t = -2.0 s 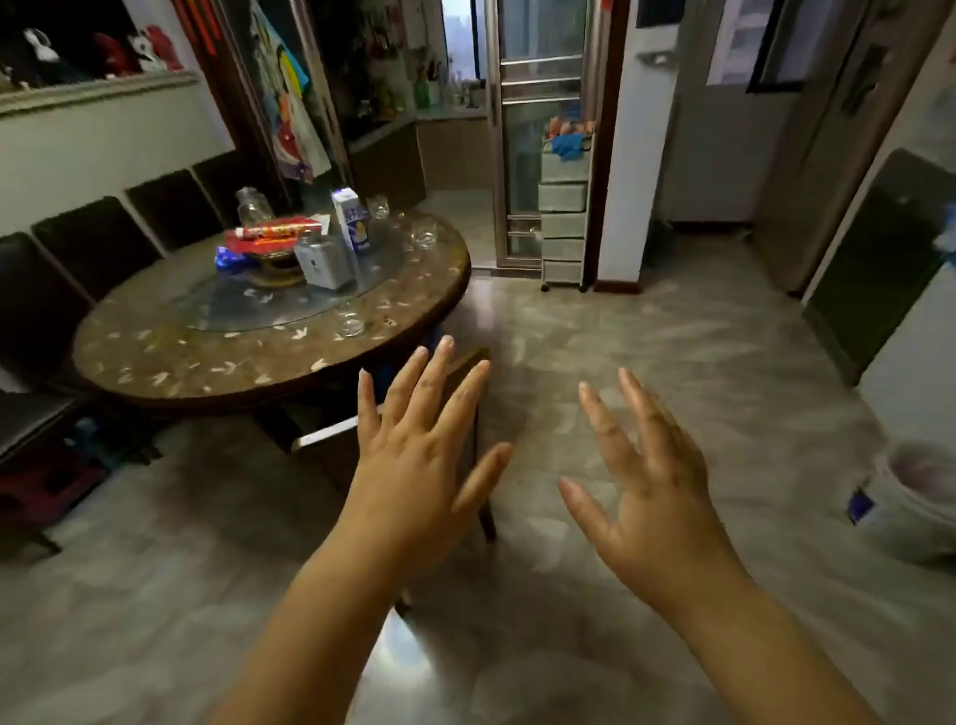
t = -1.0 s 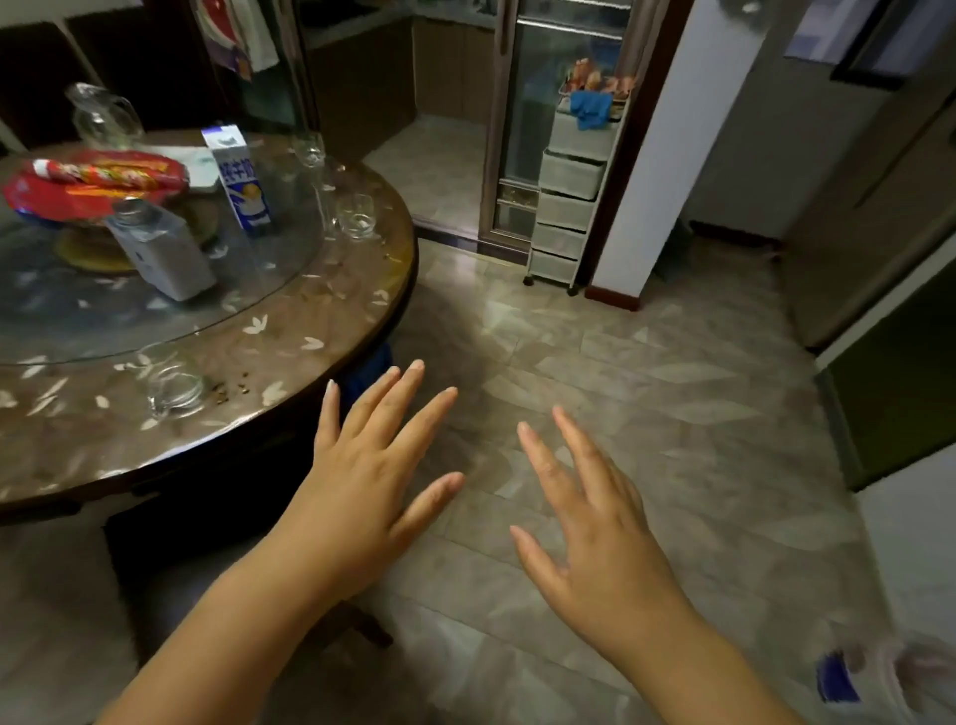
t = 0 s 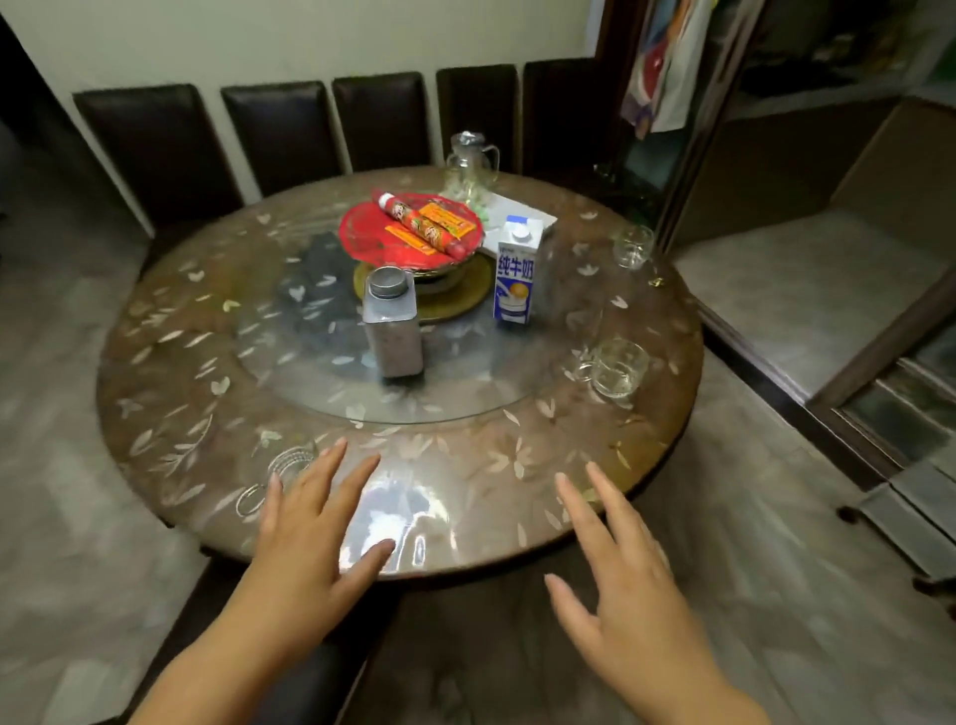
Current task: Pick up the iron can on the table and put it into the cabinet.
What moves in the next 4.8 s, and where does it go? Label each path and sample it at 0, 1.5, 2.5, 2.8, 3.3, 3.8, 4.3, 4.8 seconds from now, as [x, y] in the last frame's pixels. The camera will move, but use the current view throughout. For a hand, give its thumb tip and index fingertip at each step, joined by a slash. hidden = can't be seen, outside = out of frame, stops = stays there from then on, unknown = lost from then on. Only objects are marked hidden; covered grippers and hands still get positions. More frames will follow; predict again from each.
white metal can marked 137: [393, 326] [415, 306] [418, 364] [410, 356] [388, 347] [410, 347] [416, 342] [417, 338]
left hand: [387, 543]/[375, 453] [443, 301]/[389, 283] [450, 360]/[383, 298] [439, 353]/[377, 289] [432, 330]/[353, 276] [448, 336]/[384, 277] [460, 330]/[397, 274] [462, 325]/[403, 272]
right hand: [539, 580]/[566, 478] [471, 290]/[456, 251] [433, 341]/[423, 318] [419, 333]/[433, 314] [408, 332]/[394, 299] [414, 309]/[429, 306] [434, 316]/[421, 295] [429, 307]/[431, 300]

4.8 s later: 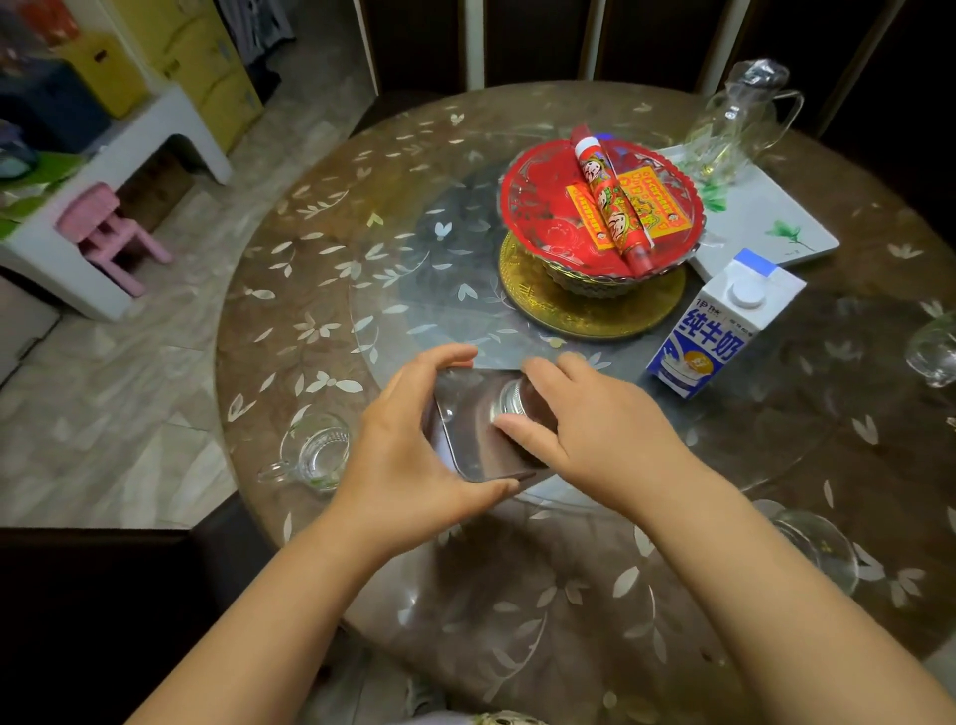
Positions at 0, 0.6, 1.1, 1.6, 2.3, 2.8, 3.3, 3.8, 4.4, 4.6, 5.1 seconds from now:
white metal can marked 137: [481, 425] [483, 417] [497, 414] [587, 469] hidden hidden hidden hidden hidden hidden hidden
left hand: [525, 487]/[480, 353] [541, 482]/[485, 338] [541, 482]/[500, 328] [642, 519]/[645, 365] unknown
right hand: [502, 412]/[527, 380] [518, 424]/[516, 376] [533, 424]/[527, 387] [648, 441]/[658, 446] unknown

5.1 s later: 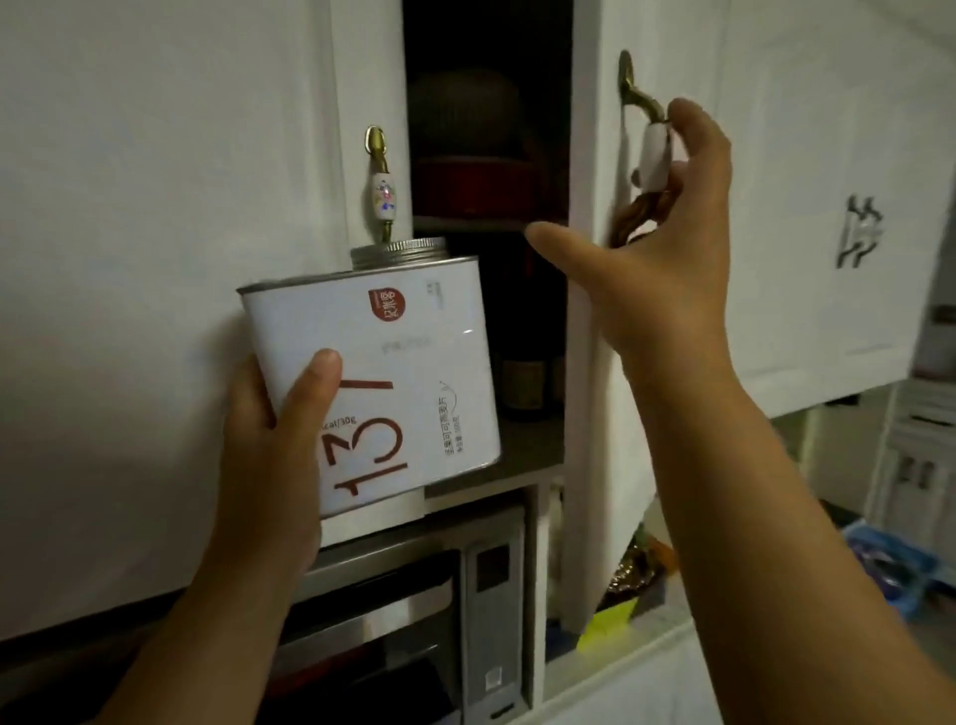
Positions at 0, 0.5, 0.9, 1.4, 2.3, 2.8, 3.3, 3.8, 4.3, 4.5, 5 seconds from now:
white metal can marked 137: [381, 381] [597, 399] [666, 434] [677, 455] [488, 414] [484, 414] [479, 405] [476, 396] [466, 393] stops
white cabinet door: [635, 299] [843, 281] [909, 277] [914, 293] [786, 316] [786, 316] [786, 316] [786, 316] [786, 316] [786, 316] outside
left hand: [321, 360]/[310, 333] [597, 394]/[560, 358] [716, 425]/[667, 395] [751, 448]/[693, 414] [521, 393]/[471, 372] [506, 400]/[468, 377] [475, 432]/[466, 398] [485, 434]/[469, 392] [695, 444]/[685, 386] [889, 461]/[866, 383] outside
right hand: [531, 220]/[668, 108] outside outside outside [524, 458]/[555, 399] [517, 448]/[545, 404] [515, 438]/[547, 406] [515, 429]/[557, 388] [925, 434]/outside outside outside

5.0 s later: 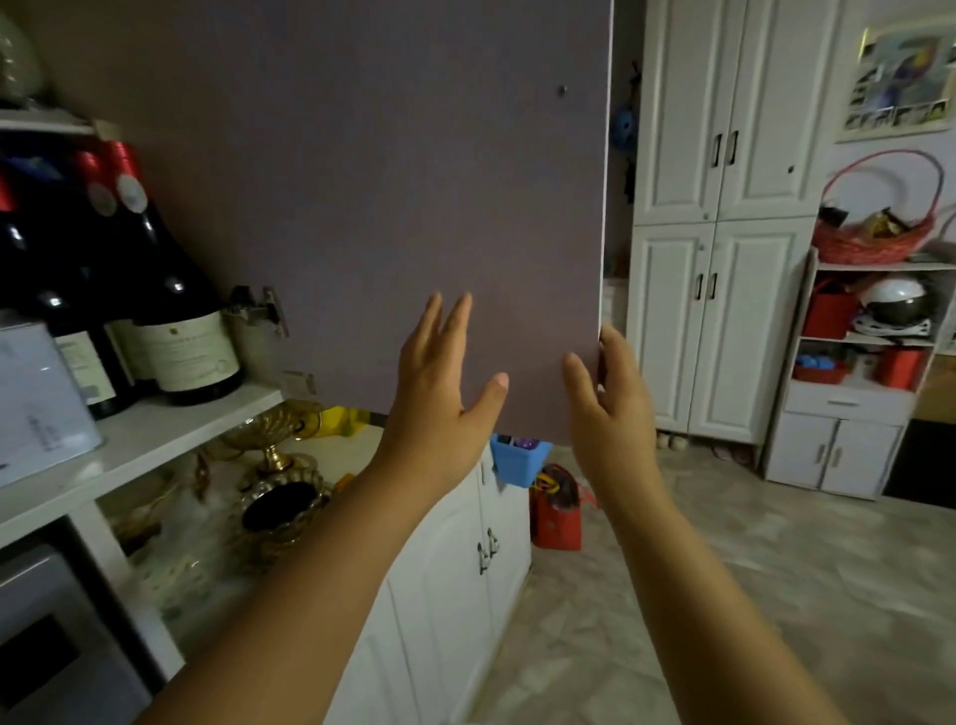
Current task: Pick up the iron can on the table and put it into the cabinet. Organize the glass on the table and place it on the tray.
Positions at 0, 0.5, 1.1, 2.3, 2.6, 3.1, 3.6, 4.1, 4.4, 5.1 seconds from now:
white cabinet door: [411, 202] [298, 284] outside outside outside outside outside hidden hidden hidden
left hand: [507, 366]/[469, 280] [218, 372]/[178, 258] outside outside outside outside outside/[66, 703] unknown
right hand: [567, 357]/[568, 323] [394, 494]/[402, 397] outside outside outside outside outside/[187, 701] unknown

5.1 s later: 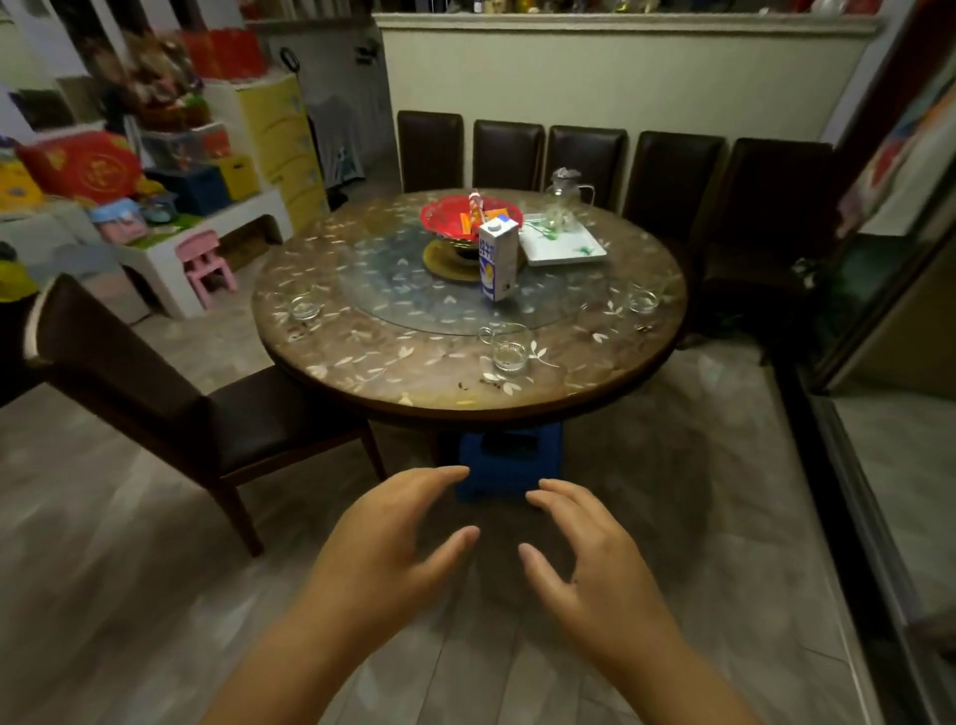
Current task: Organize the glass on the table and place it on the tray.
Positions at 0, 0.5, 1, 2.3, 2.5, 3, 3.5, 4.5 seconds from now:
clear glass mug: [509, 348] [509, 348] [509, 348] [539, 307] [576, 278] [624, 234] [600, 219] [566, 200]
clear glass mug: [641, 300] [641, 300] [641, 300] [641, 300] [641, 300] [641, 300] [646, 292] [560, 210]
left hand: [480, 531]/[478, 457] [482, 382]/[480, 352] [534, 309]/[528, 292] [514, 287]/[515, 276] [551, 254]/[553, 256] [604, 216]/[605, 230] [585, 215]/[595, 220] [563, 200]/[557, 209]
right hand: [518, 541]/[519, 482] [510, 407]/[512, 376] [566, 326]/[564, 309] [540, 307]/[535, 282] [583, 282]/[571, 254] [673, 283]/[681, 251] [643, 297]/[651, 275] [555, 217]/[541, 203]

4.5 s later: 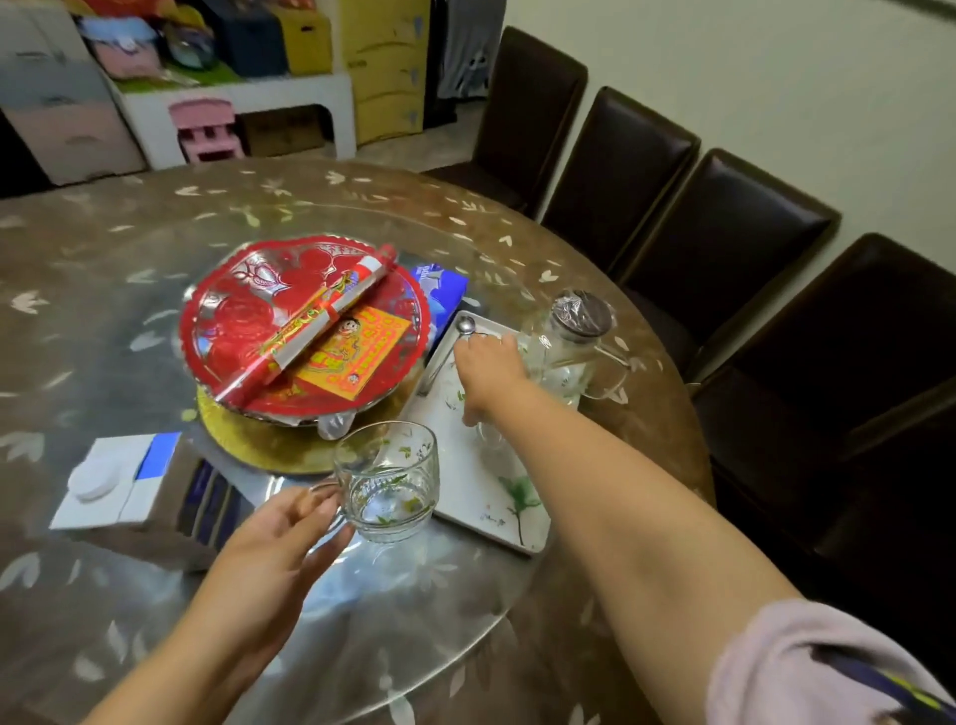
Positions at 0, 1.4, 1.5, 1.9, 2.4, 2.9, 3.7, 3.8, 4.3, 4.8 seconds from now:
clear glass mug: [387, 478] [468, 449] [477, 440] [458, 408] [438, 415] [435, 413] [453, 422] [453, 422] [453, 422] hidden
clear glass mug: [500, 392] [471, 361] [471, 361] [471, 361] [471, 361] [471, 361] [471, 361] [471, 361] hidden hidden
left hand: [347, 499]/[358, 483] [418, 450]/[440, 450] [425, 447]/[443, 451] [428, 523]/[417, 474] [408, 543]/[399, 485] [403, 544]/[392, 490] outside outside outside outside
right hand: [469, 411]/[466, 359] [470, 456]/[482, 436] [477, 446]/[496, 425] [439, 437]/[466, 372] [432, 442]/[439, 388] [429, 440]/[439, 382] [99, 548]/[102, 466] outside outside outside

